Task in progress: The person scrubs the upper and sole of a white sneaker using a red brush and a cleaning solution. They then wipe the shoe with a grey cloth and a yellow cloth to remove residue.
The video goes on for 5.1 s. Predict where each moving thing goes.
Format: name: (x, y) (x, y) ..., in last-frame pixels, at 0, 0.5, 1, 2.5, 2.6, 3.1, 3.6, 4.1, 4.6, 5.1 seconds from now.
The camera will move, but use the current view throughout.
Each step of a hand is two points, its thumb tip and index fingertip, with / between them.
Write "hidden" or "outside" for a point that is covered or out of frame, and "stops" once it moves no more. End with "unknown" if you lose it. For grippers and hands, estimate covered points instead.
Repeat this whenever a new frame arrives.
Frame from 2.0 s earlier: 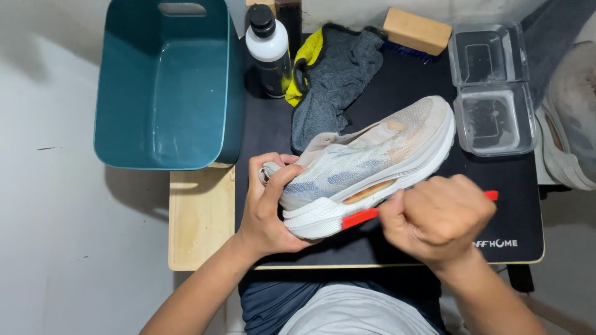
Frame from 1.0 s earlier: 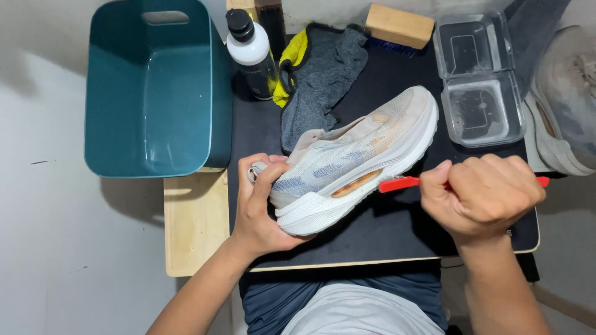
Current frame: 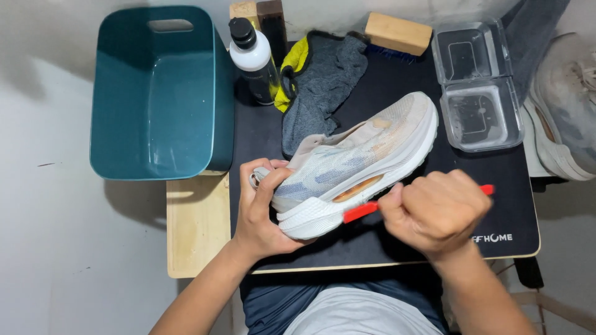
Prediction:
small red brush: (374, 207) (407, 188) (414, 190) (506, 129) (519, 127) (492, 140) (506, 143) (511, 156) (408, 191) (358, 191)
right hand: (404, 180)/(417, 219) (450, 171)/(458, 210) (456, 174)/(466, 213) (529, 166)/(510, 126) (540, 169)/(524, 125) (511, 182)/(499, 137) (526, 186)/(515, 139) (528, 175)/(528, 145) (438, 161)/(457, 211) (382, 162)/(404, 201)

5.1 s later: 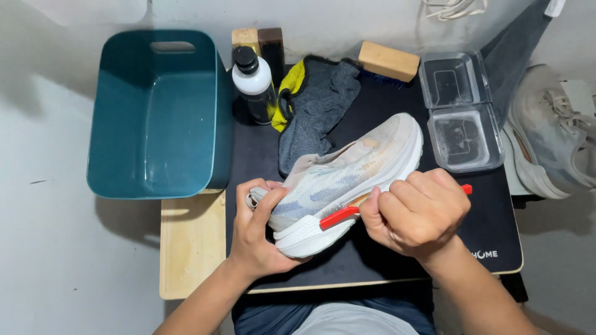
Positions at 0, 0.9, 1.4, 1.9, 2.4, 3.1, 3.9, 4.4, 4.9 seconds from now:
small red brush: (355, 210) (387, 202) (376, 203) (421, 185) (404, 194) (378, 197) (381, 191) (407, 172) (418, 186)
right hand: (378, 183)/(399, 220) (425, 177)/(438, 220) (404, 174)/(421, 215) (462, 165)/(474, 205) (439, 167)/(455, 211) (399, 167)/(425, 209) (403, 159)/(428, 202) (449, 147)/(460, 187) (434, 151)/(449, 198)

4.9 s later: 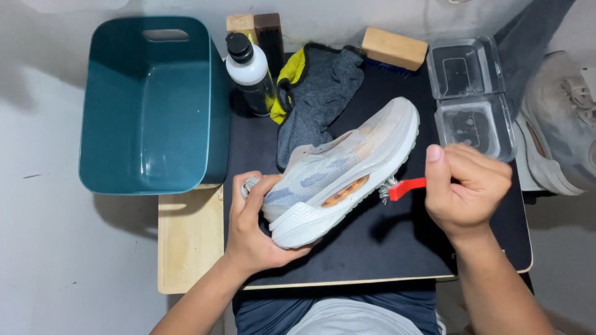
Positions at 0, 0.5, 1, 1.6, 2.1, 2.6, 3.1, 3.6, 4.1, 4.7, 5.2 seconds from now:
white unlaced sneaker: (339, 171) (342, 164) (358, 161) (355, 157) (340, 165) (340, 171) (342, 181) (346, 183) (338, 193) (336, 196) (336, 199)
small red brush: (419, 183) (396, 197) (394, 200) (392, 199) (394, 199) (396, 201) (397, 204) (399, 207) (400, 214) (416, 186) (358, 224)
left hand: (318, 239)/(280, 181) (321, 234)/(278, 164) (360, 172)/(352, 155) (348, 156)/(355, 156) (334, 156)/(330, 157) (331, 157)/(303, 167) (314, 176)/(309, 144) (327, 207)/(330, 143) (308, 185)/(322, 150) (309, 217)/(334, 157) (312, 221)/(335, 157)
right hand: (437, 146)/(453, 195) (399, 183)/(405, 147) (407, 168)/(399, 149) (403, 167)/(399, 145) (408, 167)/(400, 149) (409, 167)/(393, 149) (415, 171)/(400, 164) (416, 171)/(401, 171) (415, 176)/(402, 179) (434, 166)/(432, 190) (387, 199)/(405, 236)

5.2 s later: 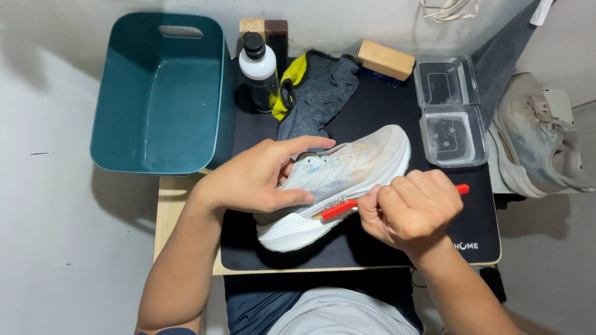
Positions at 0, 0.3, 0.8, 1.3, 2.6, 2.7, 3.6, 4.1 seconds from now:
small red brush: (355, 204) (343, 212) (361, 200) (343, 205) (378, 196) (403, 190) (403, 202) (410, 189)
left hand: (313, 203)/(336, 147) (314, 203)/(338, 150) (311, 201)/(333, 149) (312, 201)/(335, 148) (317, 201)/(342, 151) (318, 204)/(341, 153) (315, 226)/(338, 173) (311, 223)/(331, 172)
right hand: (381, 182)/(395, 215) (363, 189)/(375, 213) (387, 177)/(397, 204) (379, 188)/(383, 215) (412, 183)/(414, 208) (444, 184)/(451, 209) (436, 176)/(450, 204) (442, 165)/(455, 189)

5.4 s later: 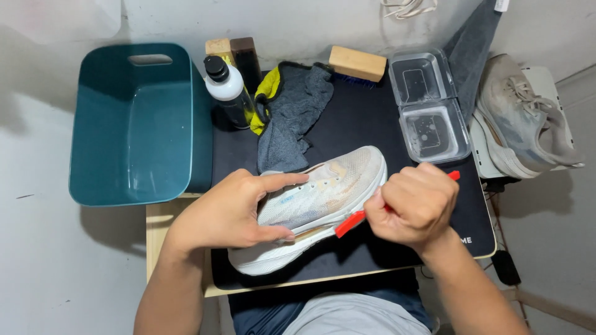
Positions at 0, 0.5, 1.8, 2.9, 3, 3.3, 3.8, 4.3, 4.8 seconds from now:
small red brush: (363, 216) (389, 194) (389, 190) (348, 224) (368, 208) (343, 225) (384, 196) (406, 191) (363, 221)
left hand: (294, 240)/(310, 179) (295, 241)/(309, 181) (296, 242)/(310, 180) (296, 243)/(308, 180) (295, 240)/(307, 179) (296, 241)/(308, 179) (295, 239)/(308, 175) (297, 238)/(309, 175) (297, 228)/(309, 178)
right hand: (390, 188)/(406, 216) (418, 167)/(433, 194) (414, 159)/(426, 184) (376, 189)/(392, 215) (397, 180)/(407, 206) (364, 195)/(380, 223) (417, 172)/(427, 199) (442, 173)/(452, 199) (392, 192)/(407, 222)

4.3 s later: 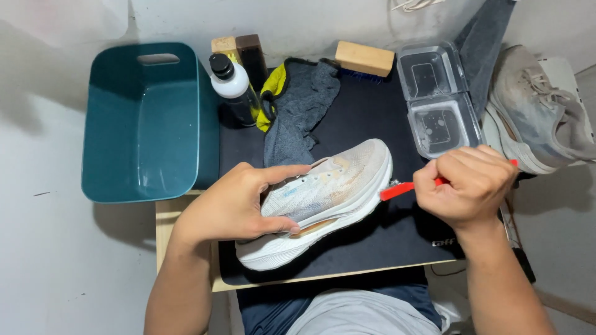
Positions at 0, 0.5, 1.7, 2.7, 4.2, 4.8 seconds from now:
white unlaced sneaker: (315, 203) (315, 201) (307, 200) (318, 203) (309, 223) (303, 215)
small red brush: (411, 186) (367, 216) (306, 232) (468, 174) (444, 195) (375, 208)
left hand: (300, 234)/(312, 171) (300, 224)/(313, 174) (295, 214)/(306, 170) (300, 221)/(312, 175) (293, 260)/(297, 199) (313, 252)/(291, 195)
right hand: (449, 167)/(459, 193) (397, 187)/(411, 217) (330, 201)/(343, 232) (478, 195)/(477, 159) (457, 181)/(480, 213) (391, 176)/(411, 195)

